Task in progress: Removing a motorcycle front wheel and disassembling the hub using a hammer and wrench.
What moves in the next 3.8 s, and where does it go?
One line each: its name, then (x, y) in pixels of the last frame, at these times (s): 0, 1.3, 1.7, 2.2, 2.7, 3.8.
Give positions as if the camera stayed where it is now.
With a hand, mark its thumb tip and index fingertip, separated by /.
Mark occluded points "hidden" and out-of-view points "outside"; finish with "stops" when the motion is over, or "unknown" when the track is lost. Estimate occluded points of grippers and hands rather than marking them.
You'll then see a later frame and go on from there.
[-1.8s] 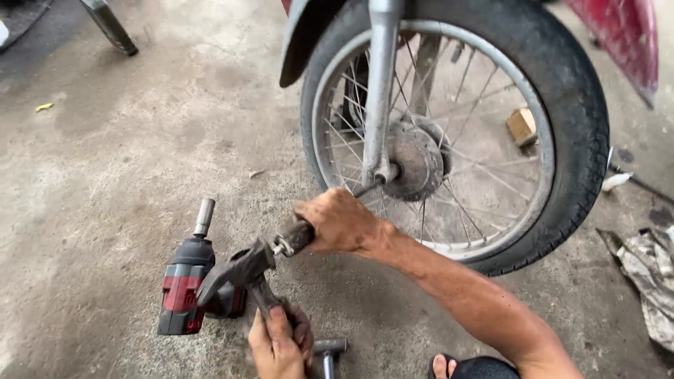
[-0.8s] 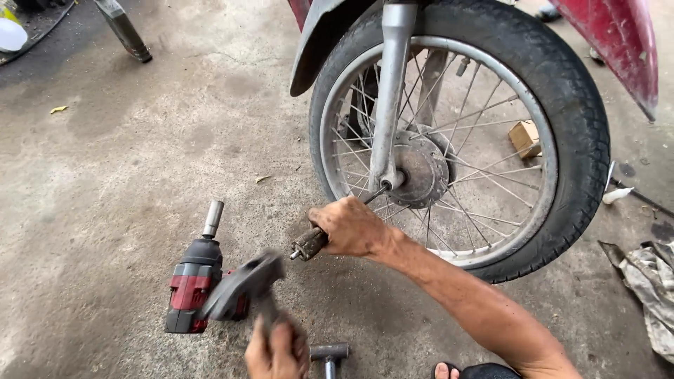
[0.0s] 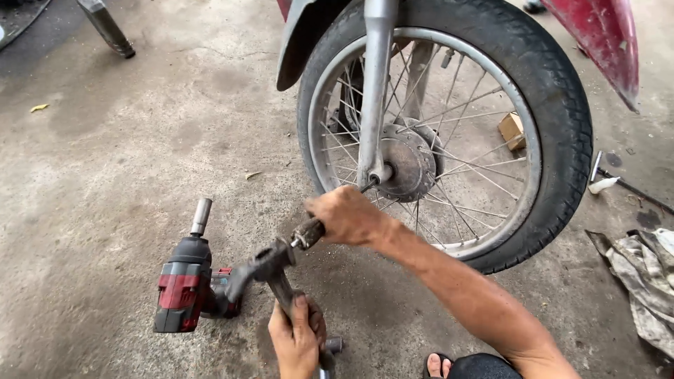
claw hammer: (278, 284) (277, 270) (285, 266) (248, 336) (299, 275) (338, 297)
dark-handled screwdriver: (324, 221) (323, 214) (327, 211) (342, 212) (342, 212) (348, 202)
spoked motorcycle front wheel: (416, 158) (416, 158) (416, 158) (416, 158) (406, 165) (402, 164)
left hand: (265, 305)/(270, 319) (273, 285)/(293, 295) (298, 289)/(306, 297) (269, 317)/(291, 323) (297, 283)/(308, 288) (351, 219)/(328, 175)
right hand: (297, 241)/(321, 229) (299, 235)/(323, 222) (312, 218)/(323, 217) (360, 240)/(350, 195) (531, 206)/(587, 171) (559, 212)/(527, 179)

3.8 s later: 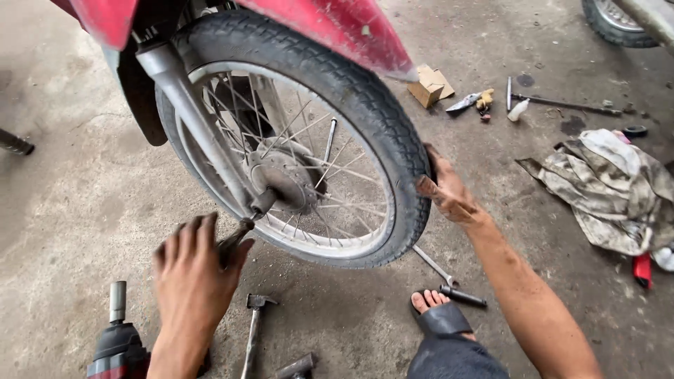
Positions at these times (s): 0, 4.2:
dark-handled screwdriver: (234, 238) (282, 353)
spoked motorcycle front wheel: (290, 174) (314, 206)
small metal axle spacer: (268, 198) (297, 259)
left hand: (246, 251)/(208, 217) (293, 249)/(290, 248)
right hand: (416, 180)/(403, 148) (397, 230)/(378, 200)

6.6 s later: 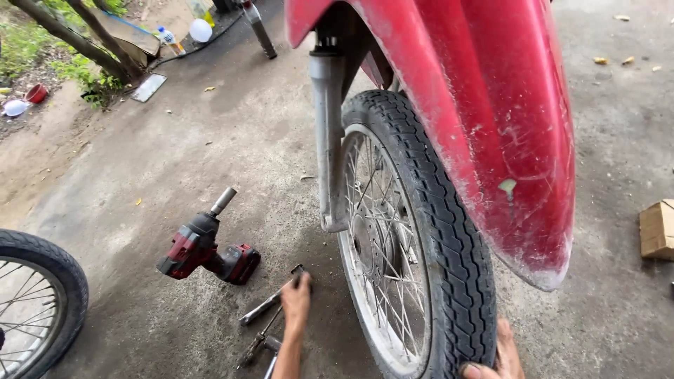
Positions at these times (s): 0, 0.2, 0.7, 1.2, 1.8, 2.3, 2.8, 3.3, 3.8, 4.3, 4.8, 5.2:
spoked motorcycle front wheel: (400, 242) (393, 232) (381, 295) (360, 257) (365, 258) (410, 260) (409, 252) (420, 256) (392, 252) (422, 250) (413, 259) (421, 261)
small metal axle spacer: (298, 280) (313, 276) hidden hidden hidden hidden hidden hidden hidden hidden hidden hidden
left hand: (307, 272)/(308, 273) (326, 276)/(316, 268) (462, 292)/(434, 275) (407, 296)/(413, 269) (415, 312)/(406, 296) (391, 307)/(391, 293) (383, 299)/(387, 277) (400, 302)/(402, 288) (365, 292)/(367, 275) (396, 293)/(391, 279) (389, 300)/(390, 291) (409, 301)/(399, 294)
right hand: (466, 368)/(474, 312) (437, 345)/(466, 291) (422, 267)/(419, 259) (377, 279)/(368, 245) (378, 267)/(362, 262) (369, 265)/(359, 249) (368, 261)/(348, 266) (373, 260)/(362, 250) (374, 262)/(360, 251) (371, 260)/(356, 252) (372, 263)/(365, 258) (371, 262)/(368, 254)

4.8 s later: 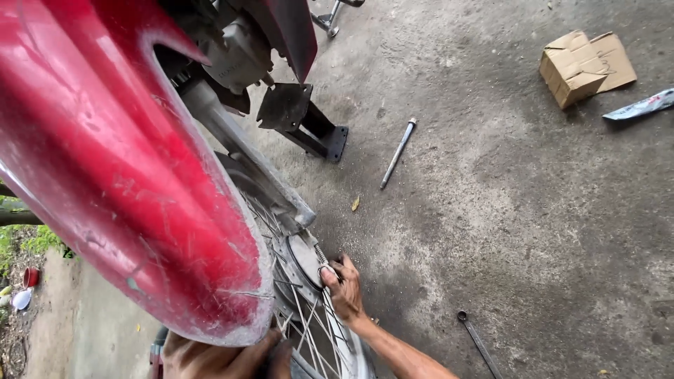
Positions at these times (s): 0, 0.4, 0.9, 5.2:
spoked motorcycle front wheel: (292, 279) (289, 280) (291, 283) outside
round drum brake plate: (306, 260) (305, 255) (308, 250) (154, 367)
left hand: (280, 335)/(277, 326) (287, 331)/(279, 328) (286, 332)/(277, 342) outside
right hand: (325, 269)/(329, 261) (323, 268)/(330, 255) (315, 263)/(317, 229) outside

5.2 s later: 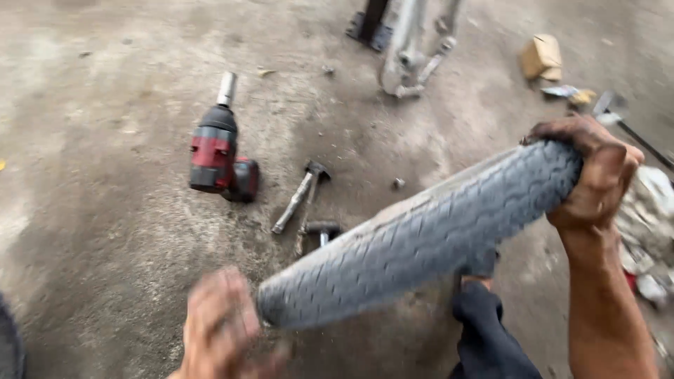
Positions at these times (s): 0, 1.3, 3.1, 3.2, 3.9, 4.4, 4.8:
spoked motorcycle front wheel: (416, 234) outside outside outside stops
left hand: (291, 347)/(250, 318) (501, 344)/(494, 308) outside outside outside outside outside
right hand: (556, 162)/(537, 133) outside outside outside outside outside outside

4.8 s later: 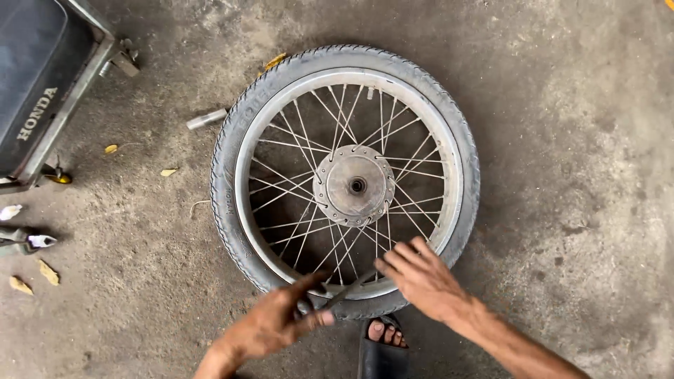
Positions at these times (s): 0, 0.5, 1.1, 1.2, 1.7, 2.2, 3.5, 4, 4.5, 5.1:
open-end wrench: (345, 292) (338, 228) (350, 206) (351, 205) (345, 213) (336, 223) (140, 280) (272, 264) (325, 201) (199, 223)
left hand: (331, 313)/(330, 272) (319, 255)/(314, 240) (328, 239)/(323, 238) (330, 235)/(327, 236) (332, 234)/(319, 252) (320, 255)/(312, 269) (141, 309)/(162, 306) (251, 302)/(250, 286) (302, 226)/(302, 215) (176, 251)/(176, 244)
right hand: (401, 274)/(372, 253) (436, 164)/(465, 148) (444, 138)/(471, 127) (444, 138)/(471, 127) (446, 139)/(473, 125) (447, 139)/(472, 124) (447, 149)/(477, 128) (404, 240)/(421, 218) (404, 261)/(422, 245) (351, 227)/(357, 190)

